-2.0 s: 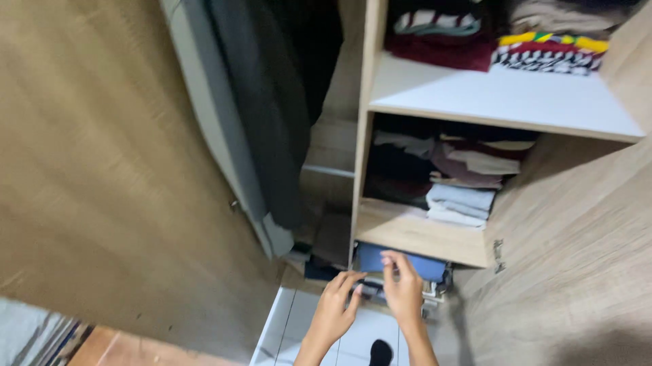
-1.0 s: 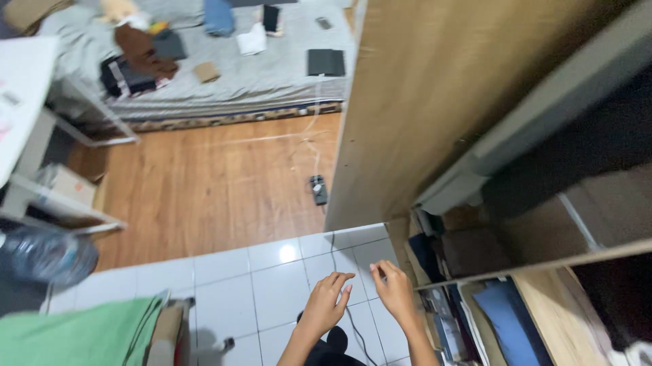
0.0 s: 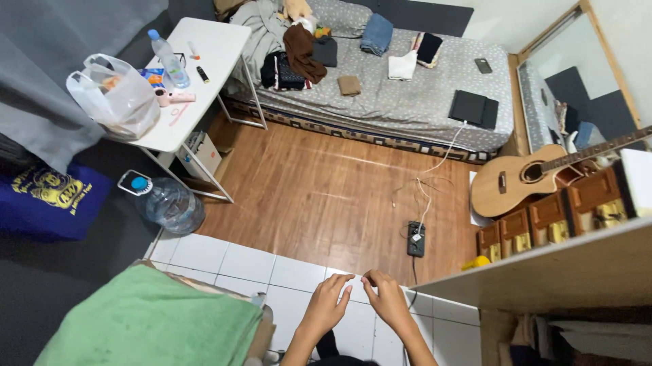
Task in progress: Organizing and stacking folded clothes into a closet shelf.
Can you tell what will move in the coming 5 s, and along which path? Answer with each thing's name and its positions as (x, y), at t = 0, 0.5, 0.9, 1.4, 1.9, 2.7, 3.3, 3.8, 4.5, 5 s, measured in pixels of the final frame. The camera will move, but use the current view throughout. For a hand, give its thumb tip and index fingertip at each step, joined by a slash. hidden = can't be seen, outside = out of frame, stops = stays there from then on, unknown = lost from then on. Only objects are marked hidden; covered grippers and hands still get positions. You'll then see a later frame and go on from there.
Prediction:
folded white garment: (401, 66) (401, 66) (401, 66) (401, 66) (401, 66) (401, 66) (401, 66) (387, 77) (371, 79) (362, 46)
left hand: (350, 288)/(352, 277) (330, 212)/(331, 206) (329, 150)/(330, 144) (322, 103)/(325, 99) (326, 73)/(329, 71) (348, 70)/(349, 70) (364, 94)/(365, 93) (383, 93)/(380, 92) (367, 86)/(368, 97) (353, 60)/(359, 72)
right hand: (363, 280)/(366, 280) (340, 211)/(343, 213) (340, 146)/(342, 147) (331, 99)/(333, 100) (338, 84)/(340, 85) (355, 72)/(356, 73) (372, 91)/(377, 90) (393, 87)/(403, 90) (376, 91)/(378, 100) (369, 65)/(365, 73)

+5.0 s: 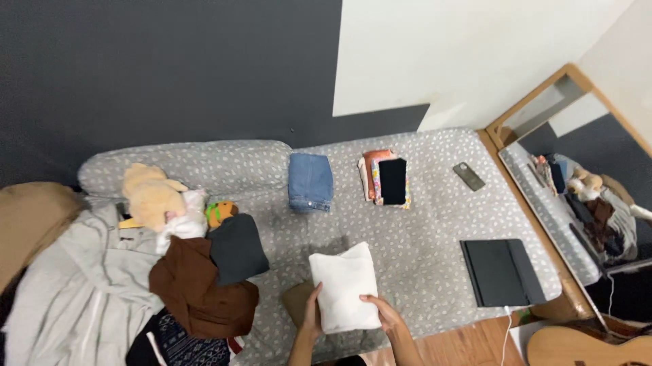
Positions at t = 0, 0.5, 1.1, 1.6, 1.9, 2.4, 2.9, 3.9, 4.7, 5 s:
folded white garment: (345, 290) (335, 323) outside outside outside outside hidden hidden hidden hidden
left hand: (322, 283)/(335, 284) (307, 313)/(317, 310) (286, 355)/(311, 352) outside outside outside outside unknown
right hand: (361, 295)/(353, 293) (360, 327)/(351, 316) (387, 360)/(349, 338) outside outside outside outside unknown

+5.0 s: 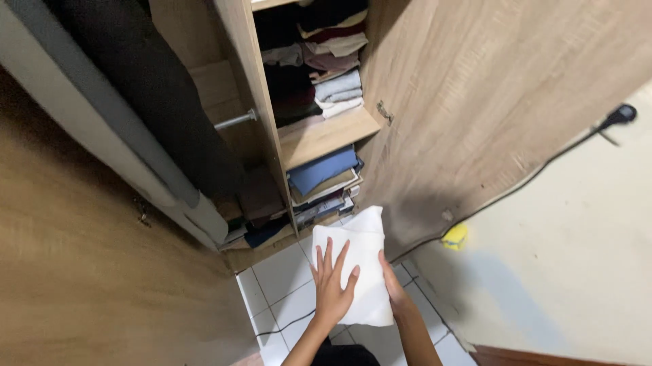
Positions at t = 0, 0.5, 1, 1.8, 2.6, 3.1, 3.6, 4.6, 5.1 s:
folded white garment: (354, 268) (337, 197) (351, 178) (365, 150) (353, 78) (322, 87) hidden hidden hidden
left hand: (356, 268)/(347, 242) (316, 207)/(336, 191) (332, 183)/(349, 171) (392, 175)/(381, 146) (386, 85)/(377, 53) (366, 62)/(356, 54) (353, 64)/(345, 54) unknown
right hand: (382, 256)/(360, 256) (346, 202)/(349, 181) (367, 177)/(353, 164) (402, 148)/(386, 139) (374, 68)/(360, 57) (356, 50)/(346, 40) (350, 44)/(344, 34) (347, 43)/(348, 32) (328, 43)/(335, 25)

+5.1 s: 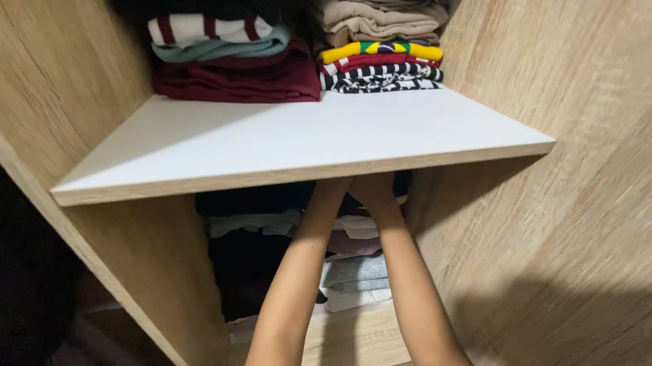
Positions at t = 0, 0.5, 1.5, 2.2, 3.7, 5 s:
folded white garment: hidden (367, 126) (348, 152) hidden hidden hidden
right hand: (338, 161)/(354, 136) (339, 148)/(350, 118) (360, 109)/(367, 86) (386, 165)/(397, 145) outside/(352, 333) outside

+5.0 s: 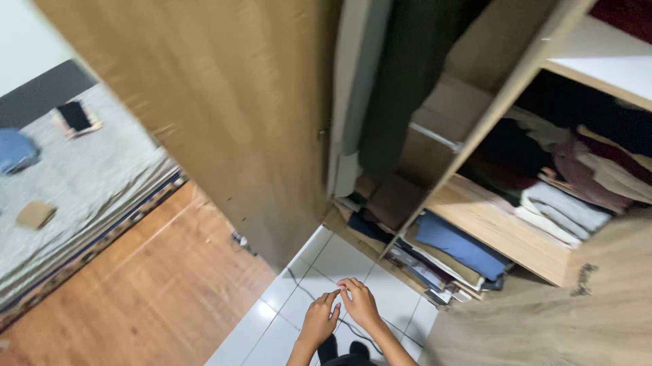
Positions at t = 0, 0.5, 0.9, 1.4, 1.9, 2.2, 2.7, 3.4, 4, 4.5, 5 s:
left hand: (338, 306)/(338, 291) (315, 343)/(311, 327) (281, 359)/(275, 345) outside/(190, 356) (132, 361)/(128, 351) (96, 332)/(94, 324) (64, 285)/(62, 277) (26, 236)/(28, 233) (29, 184)/(35, 184) (42, 177)/(45, 175) (76, 168)/(73, 168)
right hand: (343, 288)/(340, 284) (319, 325)/(316, 321) (290, 345)/(288, 341) (201, 355)/(200, 352) (132, 348)/(131, 344) (119, 315)/(117, 312) (71, 273)/(70, 272) (23, 226)/(26, 226) (37, 180)/(38, 180) (41, 170)/(44, 169) (72, 157)/(81, 154)

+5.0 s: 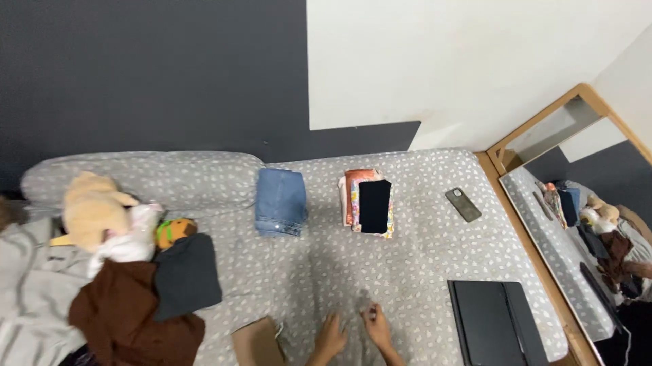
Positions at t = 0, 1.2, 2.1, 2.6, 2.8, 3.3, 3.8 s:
stack of folded black, floral and orange clothes: (370, 204) (367, 208) (355, 272) (349, 339) (346, 362) outside outside
left hand: (351, 326)/(340, 307) (369, 219)/(342, 206) (349, 280)/(330, 272) (341, 332)/(326, 334) (337, 355)/(318, 351) outside outside
right hand: (357, 303)/(366, 296) (378, 217)/(383, 211) (361, 283)/(359, 279) (357, 344)/(351, 349) outside outside outside

